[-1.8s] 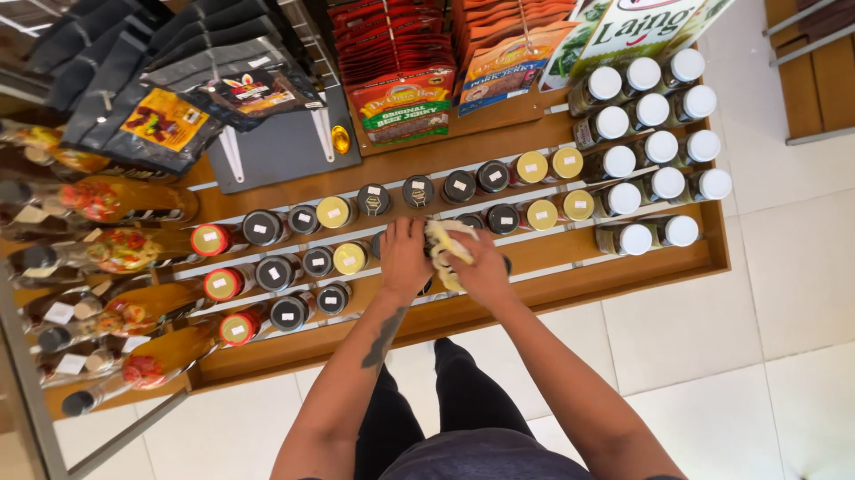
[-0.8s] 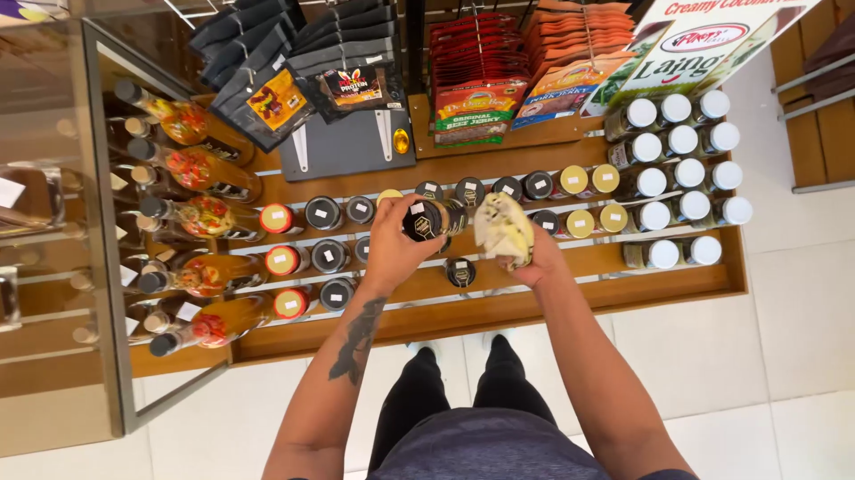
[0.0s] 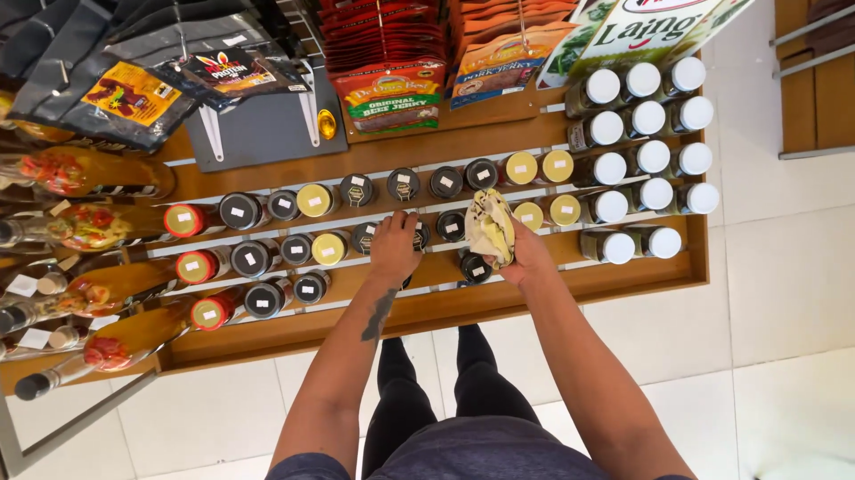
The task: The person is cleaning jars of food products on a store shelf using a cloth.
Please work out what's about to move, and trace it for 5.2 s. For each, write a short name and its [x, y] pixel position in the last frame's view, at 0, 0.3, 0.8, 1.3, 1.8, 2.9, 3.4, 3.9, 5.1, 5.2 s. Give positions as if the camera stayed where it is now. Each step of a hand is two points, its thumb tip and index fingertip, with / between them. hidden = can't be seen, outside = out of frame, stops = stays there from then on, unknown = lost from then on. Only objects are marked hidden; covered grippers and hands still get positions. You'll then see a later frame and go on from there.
yellow patterned cloth: [489, 228] [486, 232] [481, 226] [475, 220] [422, 173] [482, 203] [452, 203] [415, 177] [477, 186] [488, 184]
jar with gold-logo black lid: [402, 184] [402, 184] [402, 184] [400, 185] [386, 201] [400, 181] [407, 185] [401, 188] stops
left hand: [416, 252]/[415, 215] [417, 250]/[416, 214] [435, 244]/[410, 204] [411, 206]/[386, 167] [404, 219]/[369, 178] [408, 197]/[395, 157] [409, 207]/[401, 163] [404, 202]/[392, 162] [452, 203]/[443, 157] [448, 205]/[442, 165]
right hand: [501, 211]/[485, 210] [499, 214]/[482, 212] [492, 208]/[474, 208] [484, 207]/[478, 202] [417, 173]/[432, 155] [501, 187]/[479, 185] [452, 202]/[450, 186] [418, 197]/[412, 170] [483, 185]/[478, 167] [494, 180]/[494, 161]

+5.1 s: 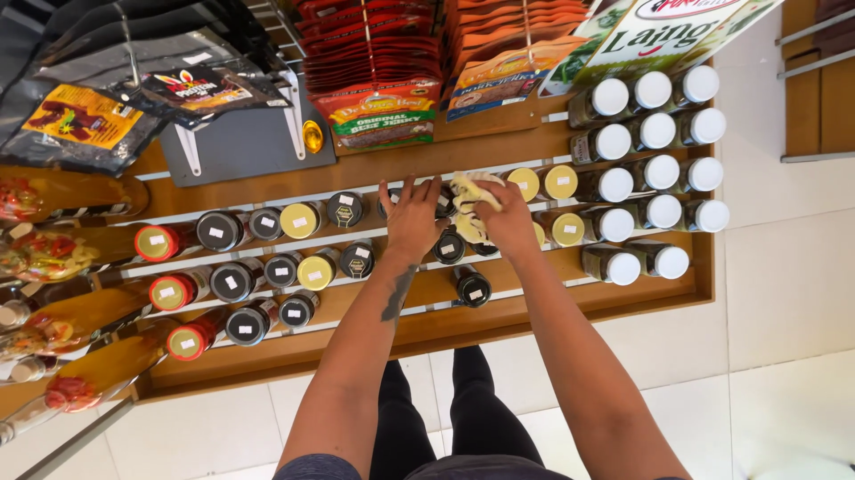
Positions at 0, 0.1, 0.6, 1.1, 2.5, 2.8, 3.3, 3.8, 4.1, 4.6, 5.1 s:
yellow patterned cloth: [472, 207] [484, 205] [451, 211] [460, 203] [517, 209] [519, 216] [462, 247] [454, 242] [478, 233] [491, 230] [512, 227]
black-lidded jar with red label: [442, 199] [442, 202] [420, 211] [421, 216] [433, 195] [429, 201] stops
black-lidded jar with red label: [449, 247] [449, 247] [449, 247] [449, 247] [449, 247] [449, 247] [439, 250] [433, 264] [436, 255] [421, 244] [441, 256]
left hand: [446, 222]/[436, 174] [441, 224]/[435, 183] [433, 235]/[415, 188] [399, 230]/[391, 200] [443, 216]/[423, 181] [451, 240]/[431, 199] [448, 266]/[433, 233] [444, 278]/[424, 238] [430, 265]/[413, 237] [429, 255]/[402, 220] [440, 270]/[440, 235]
right hand: [478, 206]/[473, 187] [490, 201]/[490, 180] [457, 206]/[451, 187] [468, 186]/[450, 183] [536, 200]/[516, 194] [541, 202]/[519, 198] [461, 259]/[462, 234] [459, 248]/[450, 224] [482, 222]/[471, 214] [509, 217]/[491, 211] [528, 218]/[513, 210]

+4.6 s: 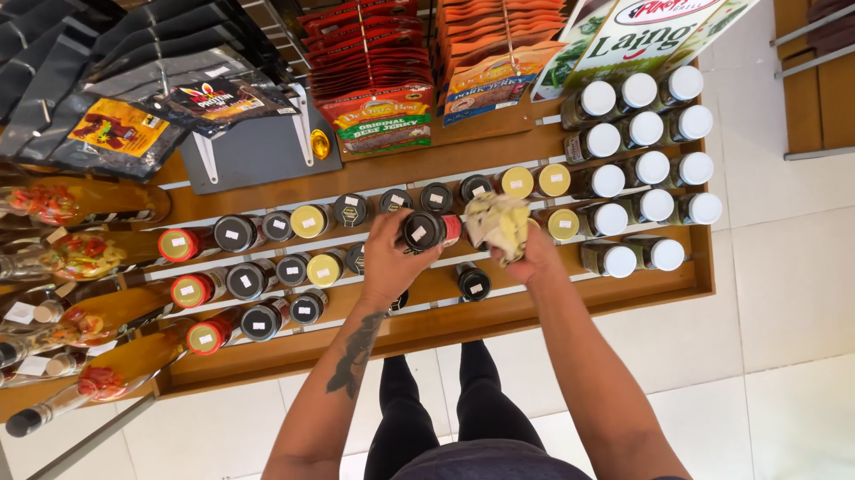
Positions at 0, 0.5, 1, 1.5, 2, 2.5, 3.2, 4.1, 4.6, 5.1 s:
yellow patterned cloth: [497, 224] [517, 220] [517, 226] [500, 278] [493, 276] [500, 232] [504, 247] [552, 231] [545, 230] [540, 231]
black-lidded jar with red label: [429, 231] [449, 248] stops
left hand: [437, 245]/[411, 213] [449, 264]/[448, 230] [454, 269]/[444, 224] [485, 305]/[469, 267] [482, 303]/[464, 268] [492, 260]/[480, 212] [486, 257]/[479, 217] [489, 248]/[477, 208] [480, 257]/[483, 219] [491, 261]/[485, 213]
right hand: [514, 211]/[496, 206] [532, 211]/[517, 204] [532, 218]/[516, 213] [501, 276]/[497, 266] [503, 294]/[493, 267] [506, 260]/[495, 233] [506, 235]/[505, 225] [574, 222]/[556, 214] [566, 219]/[548, 213] [561, 221]/[543, 215]

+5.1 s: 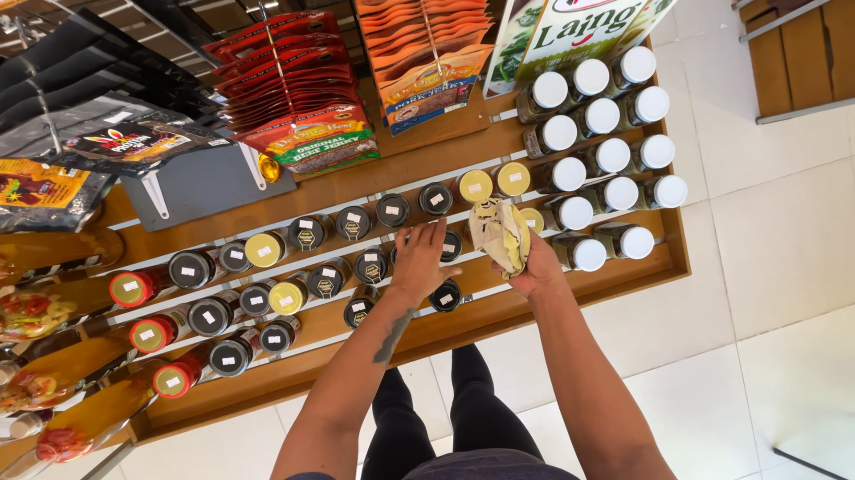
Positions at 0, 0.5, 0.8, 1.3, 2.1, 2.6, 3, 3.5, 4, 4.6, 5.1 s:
yellow patterned cloth: [500, 235] [496, 231] [482, 214] [466, 204] [502, 221] [498, 222] [454, 216] [523, 237] [488, 244] [526, 257] [503, 264]
black-lidded jar with red label: [436, 199] [436, 199] [433, 199] [419, 210] [429, 198] stops
left hand: [453, 270]/[442, 222] [441, 217]/[420, 176] [442, 219]/[419, 181] [421, 235]/[399, 197] [428, 219]/[424, 176] [435, 221]/[424, 176] [394, 227]/[391, 190] [404, 230]/[393, 194] [465, 274]/[466, 235] [459, 282]/[452, 239] [471, 268]/[481, 224]
right hand: [519, 223]/[501, 218] [514, 222]/[498, 216] [486, 206]/[485, 196] [466, 180]/[459, 180] [522, 211]/[503, 206] [516, 211]/[500, 208] [455, 208]/[464, 194] [526, 227]/[522, 215] [493, 268]/[484, 238] [546, 245]/[529, 241] [515, 292]/[500, 268]

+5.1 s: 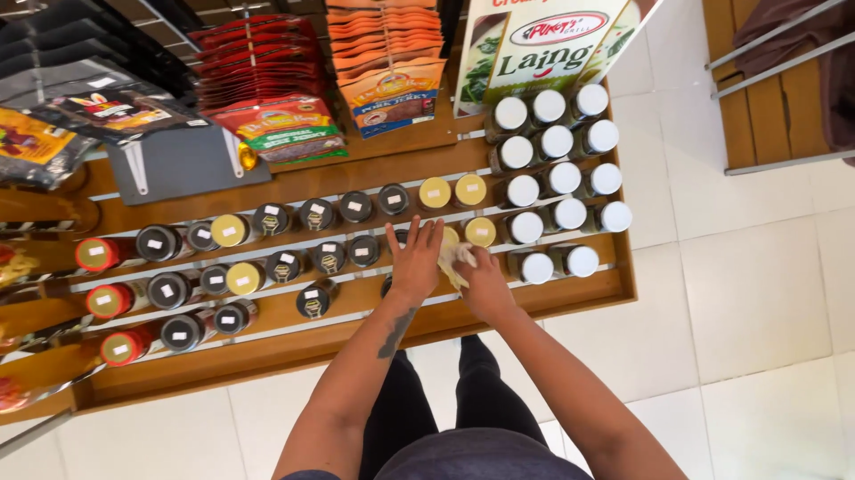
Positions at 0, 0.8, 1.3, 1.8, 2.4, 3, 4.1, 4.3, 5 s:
yellow patterned cloth: [456, 260] [476, 245] [512, 250] [513, 219] [524, 242] [522, 242] [458, 171] [473, 185] [515, 210]
gold-lidded jar with red label: [434, 193] [434, 193] [434, 193] [434, 193] [434, 193] [434, 193] [430, 196] [441, 194] [444, 173]
left hand: [426, 262]/[438, 220] [454, 271]/[442, 227] [469, 283]/[442, 232] [447, 258]/[418, 213] [449, 255]/[440, 221] [459, 258]/[433, 216] [441, 216]/[416, 175] [434, 210]/[415, 175] [445, 193]/[429, 159]
right hand: [465, 289]/[452, 264] [464, 265]/[466, 232] [507, 221]/[480, 228] [533, 201]/[509, 199] [546, 225]/[525, 225] [538, 224]/[520, 225] [460, 162]/[459, 155] [477, 157]/[453, 159] [531, 199]/[512, 196]

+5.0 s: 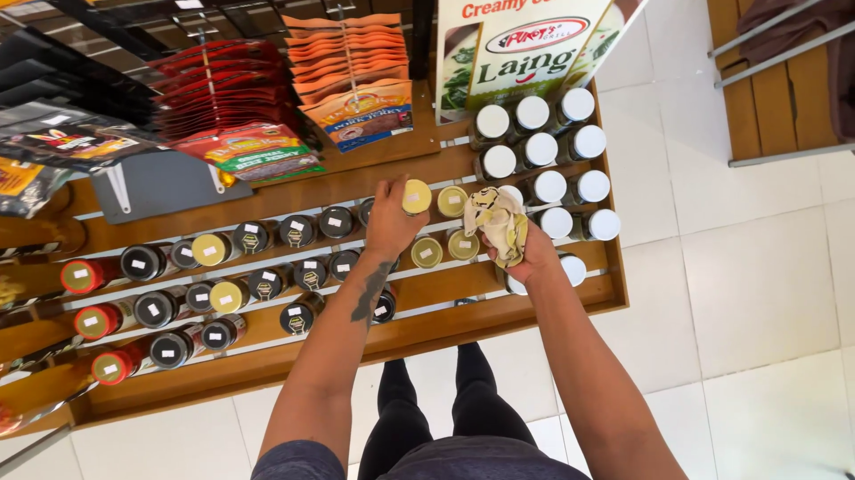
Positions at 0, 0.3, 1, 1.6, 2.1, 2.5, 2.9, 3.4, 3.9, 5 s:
yellow patterned cloth: [497, 224] [500, 228] [503, 226] [487, 205] [489, 196] [494, 217] [509, 228] [512, 232] [507, 238] [486, 256]
gold-lidded jar with red label: [452, 201] [452, 201] [452, 201] [453, 198] [454, 193] [442, 174] [453, 193] [449, 195] stops
gold-lidded jar with red label: [462, 244] [462, 244] [462, 244] [462, 244] [462, 244] [462, 244] [462, 244] [462, 244] [462, 244] [449, 227]
left hand: [424, 211]/[406, 176] [418, 219]/[406, 186] [444, 223]/[422, 174] [455, 219]/[449, 180] [459, 213]/[445, 178] [456, 193]/[433, 160] [454, 214]/[445, 173] [450, 215]/[445, 178] [452, 246]/[456, 220] [462, 244]/[436, 211]
right hand: [513, 213]/[494, 210] [520, 214]/[500, 212] [522, 211]/[504, 209] [490, 200]/[493, 190] [502, 174]/[482, 177] [511, 200]/[490, 201] [528, 213]/[509, 209] [530, 212]/[510, 212] [522, 217]/[506, 219] [493, 231]/[476, 238]

